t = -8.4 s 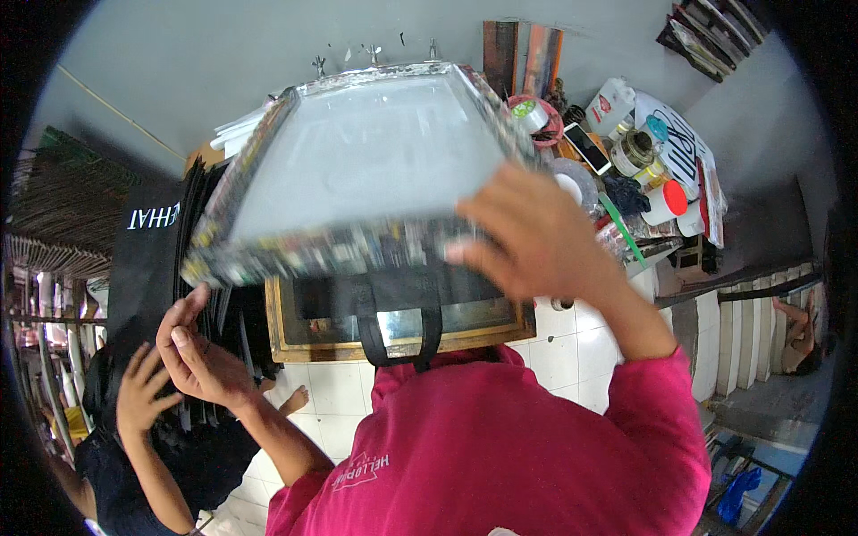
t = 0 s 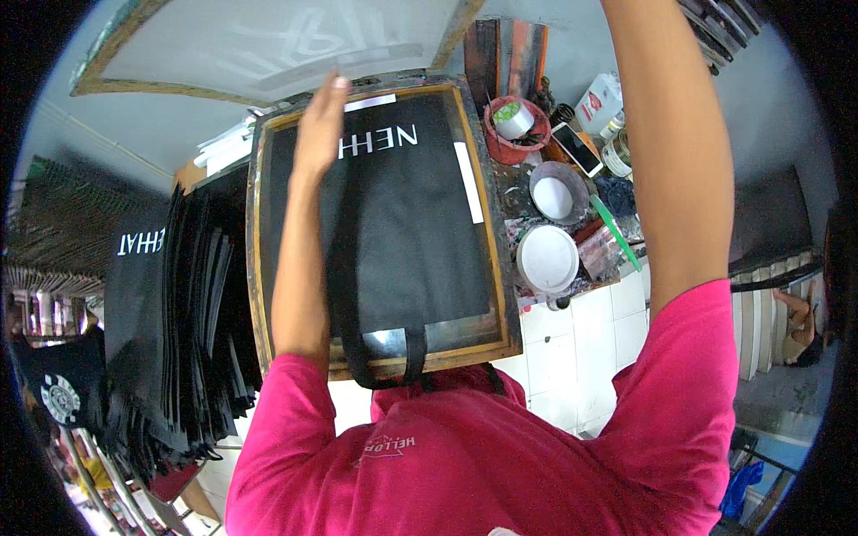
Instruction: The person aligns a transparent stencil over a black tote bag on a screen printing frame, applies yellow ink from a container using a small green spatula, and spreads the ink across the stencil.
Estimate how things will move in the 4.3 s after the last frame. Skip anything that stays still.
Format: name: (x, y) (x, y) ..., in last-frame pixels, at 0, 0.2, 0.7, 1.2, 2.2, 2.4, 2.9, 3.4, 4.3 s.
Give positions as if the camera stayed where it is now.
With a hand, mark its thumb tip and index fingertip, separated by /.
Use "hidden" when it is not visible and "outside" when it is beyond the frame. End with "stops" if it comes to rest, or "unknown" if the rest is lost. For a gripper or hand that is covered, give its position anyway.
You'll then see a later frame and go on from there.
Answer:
screen printing frame with stencil: hidden (233, 100) (357, 215) stops
black tote bag with white lettering: (389, 221) (369, 236) stops
left hand: (343, 83)/(334, 75) (146, 229)/(159, 198) (272, 220)/(261, 202) (336, 203)/(311, 171) (332, 207)/(310, 175) (333, 206)/(309, 177) (328, 203)/(309, 175) (304, 196)/(309, 172) (311, 185)/(304, 164)

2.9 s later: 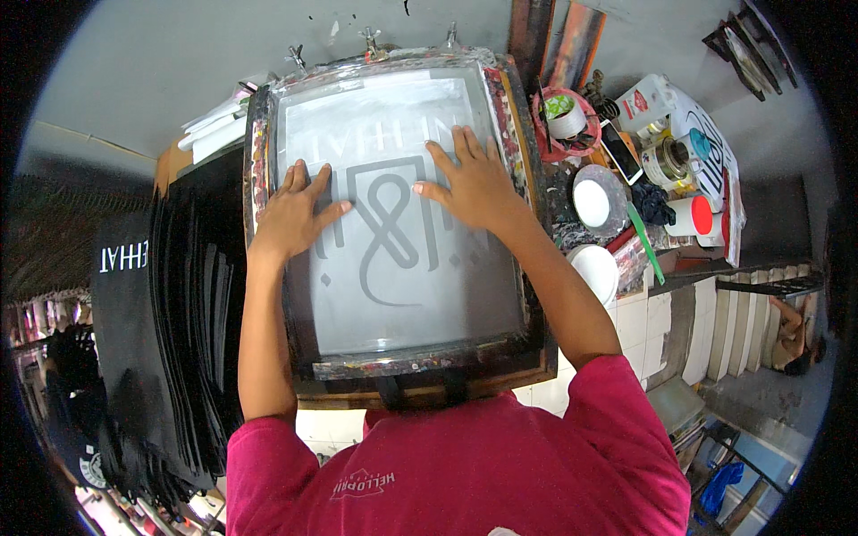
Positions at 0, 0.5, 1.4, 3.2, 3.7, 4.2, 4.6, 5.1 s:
screen printing frame with stencil: (391, 214) (394, 222) (395, 236) hidden hidden (345, 7) (350, 20) (350, 20)
left hand: (348, 206)/(321, 168) (317, 195)/(321, 163) (327, 184)/(315, 155) unknown
right hand: (419, 188)/(435, 140) (451, 149)/(429, 130) (519, 302)/(544, 279) (500, 110)/(506, 112) (500, 112)/(505, 111) (499, 112)/(504, 112) (501, 113)/(505, 115) (485, 118)/(505, 116)

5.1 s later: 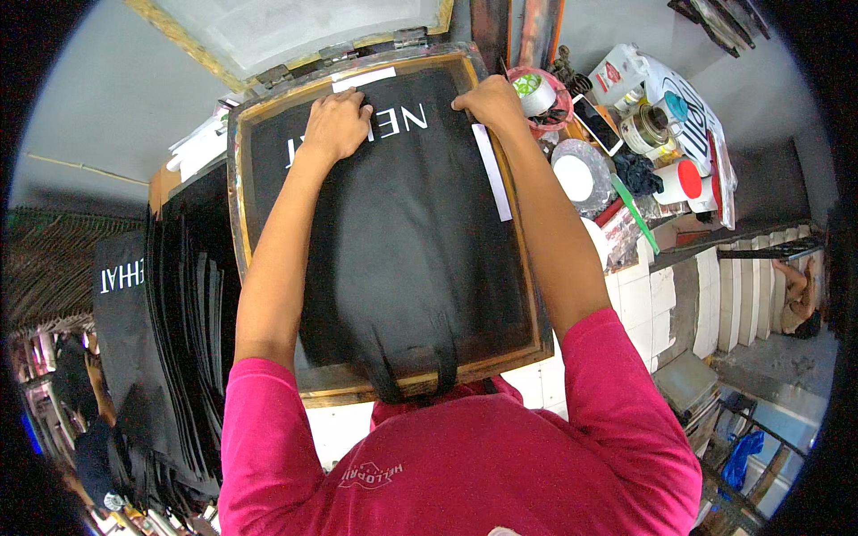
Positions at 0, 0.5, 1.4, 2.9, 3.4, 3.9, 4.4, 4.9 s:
screen printing frame with stencil: (302, 27) (302, 27) (302, 27) (302, 27) (302, 27) (290, 86) (283, 223) (366, 212)
black tote bag with white lettering: (389, 221) (388, 223) (386, 223) (389, 219) (386, 218) (381, 215) (382, 238) (382, 238)
left hand: (367, 106)/(359, 95) (365, 108)/(358, 102) (366, 108)/(358, 94) (403, 97)/(385, 79) (406, 95)/(387, 82) (386, 82)/(367, 71) (115, 371)/(105, 339) (279, 230)/(265, 204)
right hand: (455, 105)/(475, 102) (454, 102)/(469, 102) (459, 108)/(469, 102) (458, 107)/(468, 101) outside unknown

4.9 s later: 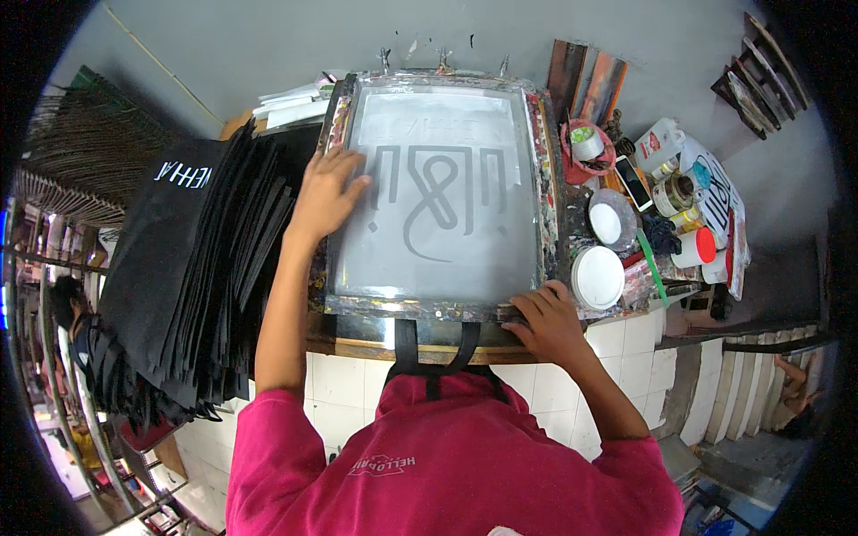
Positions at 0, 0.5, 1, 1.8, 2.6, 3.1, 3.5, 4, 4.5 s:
round white lid: (598, 277) (598, 277) (598, 277) (598, 277) (598, 277) (598, 277) (602, 278) (594, 270) (662, 259)
left hand: (364, 179)/(358, 156) (398, 179)/(387, 147) unknown
right hand: (509, 328)/(516, 301) (515, 334)/(518, 307) (504, 250)/(515, 215) (482, 170)/(491, 139) (483, 167)/(489, 138) (462, 195)/(484, 171) (574, 277)/(588, 265) (570, 288)/(579, 281) (677, 257)/(673, 259)

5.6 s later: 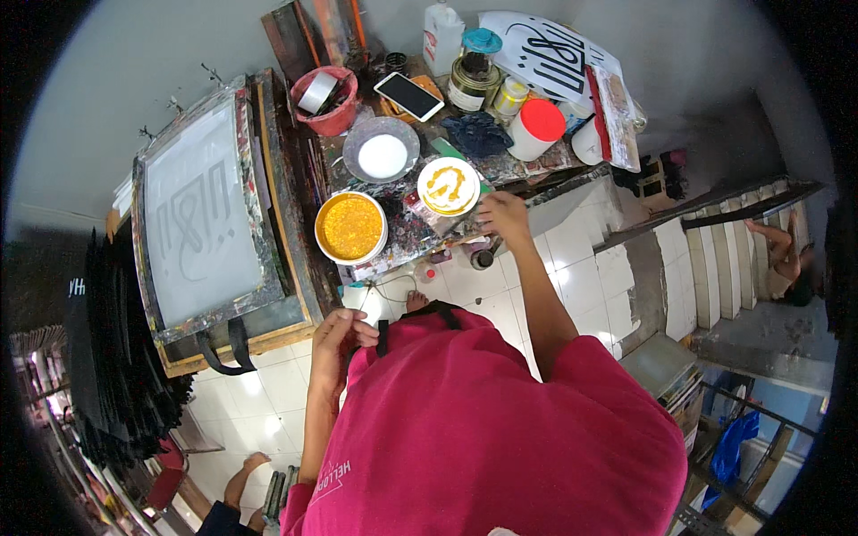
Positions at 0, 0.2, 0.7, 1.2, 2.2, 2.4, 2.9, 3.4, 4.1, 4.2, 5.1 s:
white tub of yellow ink: (351, 228) (351, 228) (351, 228) (355, 227) (354, 228) (358, 236) (266, 289) (175, 328) (145, 324) stops
green plastic spatula: (472, 172) (474, 170) (485, 172) (527, 164) (358, 213) (395, 195) (294, 271) (153, 330) (109, 362) (92, 329) (112, 375)
left hand: (346, 312)/(362, 317) (364, 300)/(365, 295) (377, 276)/(362, 268) (388, 275)/(342, 261) (389, 248)/(331, 224) (396, 262)/(330, 227) (319, 315)/(234, 278) (218, 351)/(157, 310) (178, 351)/(139, 298) (176, 352)/(138, 299) (171, 353)/(134, 300)
right hand: (481, 200)/(483, 198) (503, 204)/(509, 182) (511, 202)/(512, 186) (562, 196)/(560, 173) (360, 213)/(362, 203) (402, 196)/(392, 183) (289, 265)/(285, 264) (161, 345)/(150, 342) (109, 362)/(102, 353) (101, 351)/(96, 345) (115, 374)/(107, 375)

